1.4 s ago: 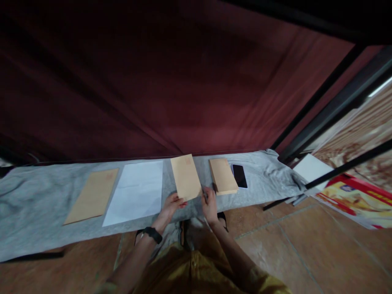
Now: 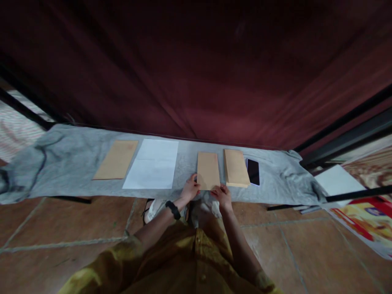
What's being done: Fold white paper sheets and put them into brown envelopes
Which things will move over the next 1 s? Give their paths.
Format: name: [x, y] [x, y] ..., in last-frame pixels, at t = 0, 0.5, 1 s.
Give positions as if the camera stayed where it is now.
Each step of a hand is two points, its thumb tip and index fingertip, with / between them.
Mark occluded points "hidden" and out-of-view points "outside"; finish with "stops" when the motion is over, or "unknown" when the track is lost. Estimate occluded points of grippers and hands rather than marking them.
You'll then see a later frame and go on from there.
brown envelope: [208, 170] [224, 160] [241, 164]
left hand: [201, 188]/[201, 177] [220, 178]/[213, 166] [240, 177]/[234, 168]

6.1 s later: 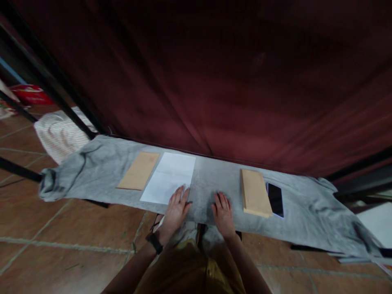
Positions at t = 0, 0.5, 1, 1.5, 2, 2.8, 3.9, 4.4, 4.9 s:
white paper sheet: [170, 177] [170, 177] [182, 173] [197, 168] [214, 162] [204, 188] [207, 185] stops
left hand: [189, 203]/[189, 190] [164, 169]/[163, 162] unknown
right hand: [215, 206]/[215, 195] [213, 207]/[213, 196] [213, 207]/[212, 196] [214, 206]/[213, 196] [227, 205]/[224, 199] [229, 204]/[232, 202] unknown

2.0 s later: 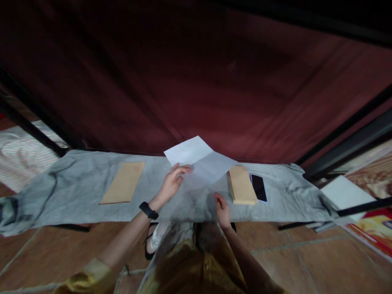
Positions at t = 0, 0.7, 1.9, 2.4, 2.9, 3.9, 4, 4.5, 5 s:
white paper sheet: [200, 162] [195, 189] [197, 186] stops
left hand: [181, 178]/[187, 176] [175, 197]/[182, 200] [210, 219]/[213, 204] [211, 221]/[212, 209] [209, 223]/[212, 212] [200, 221]/[205, 208] stops
right hand: [217, 201]/[214, 196] [219, 200]/[222, 198] unknown

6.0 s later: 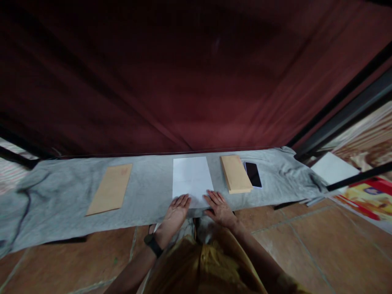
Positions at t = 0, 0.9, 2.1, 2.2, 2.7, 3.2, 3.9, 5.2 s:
white paper sheet: [192, 181] [191, 189] [193, 180] [193, 180] [194, 181] [194, 191] [194, 183] [192, 178]
left hand: [183, 210]/[191, 201] [168, 209]/[175, 196] [177, 190]/[176, 185] [177, 190]/[176, 186] [176, 191]/[177, 192] [175, 206]/[184, 198] [179, 191]/[179, 195] [177, 176]/[173, 178]
right hand: [207, 212]/[204, 197] [214, 206]/[207, 201] [212, 187]/[211, 191] [212, 187]/[211, 192] [212, 189]/[212, 190] [213, 203]/[208, 195] [211, 190]/[211, 190] [208, 173]/[212, 175]

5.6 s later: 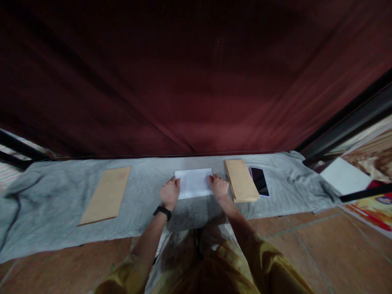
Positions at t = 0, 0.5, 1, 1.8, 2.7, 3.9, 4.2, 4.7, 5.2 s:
white paper sheet: [194, 183] [194, 182] [194, 183] [195, 182] [194, 183] [187, 179] [185, 178] [193, 200] [193, 193]
left hand: [178, 180]/[174, 183] [179, 180]/[175, 183] [190, 187]/[189, 178] [192, 192]/[193, 182] [189, 201]/[194, 193] unknown
right hand: [212, 178]/[216, 180] [211, 177]/[215, 179] [211, 177]/[215, 178] [195, 186]/[195, 178] [203, 187]/[205, 177] [222, 182]/[219, 176] [215, 186]/[204, 185] [210, 199]/[210, 197] unknown

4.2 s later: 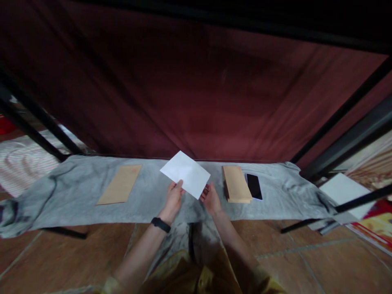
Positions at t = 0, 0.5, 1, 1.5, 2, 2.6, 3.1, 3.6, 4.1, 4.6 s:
white paper sheet: [186, 174] [190, 194] [191, 189] [191, 190] [190, 187] [191, 183] stops
left hand: [182, 181]/[183, 179] [182, 197]/[184, 192] [183, 188]/[181, 187] [181, 187]/[179, 184] [181, 207]/[185, 201] [179, 188]/[179, 191] [179, 184]/[176, 186] [179, 181]/[176, 183] stops
right hand: [211, 183]/[201, 183] [205, 194]/[206, 194] unknown

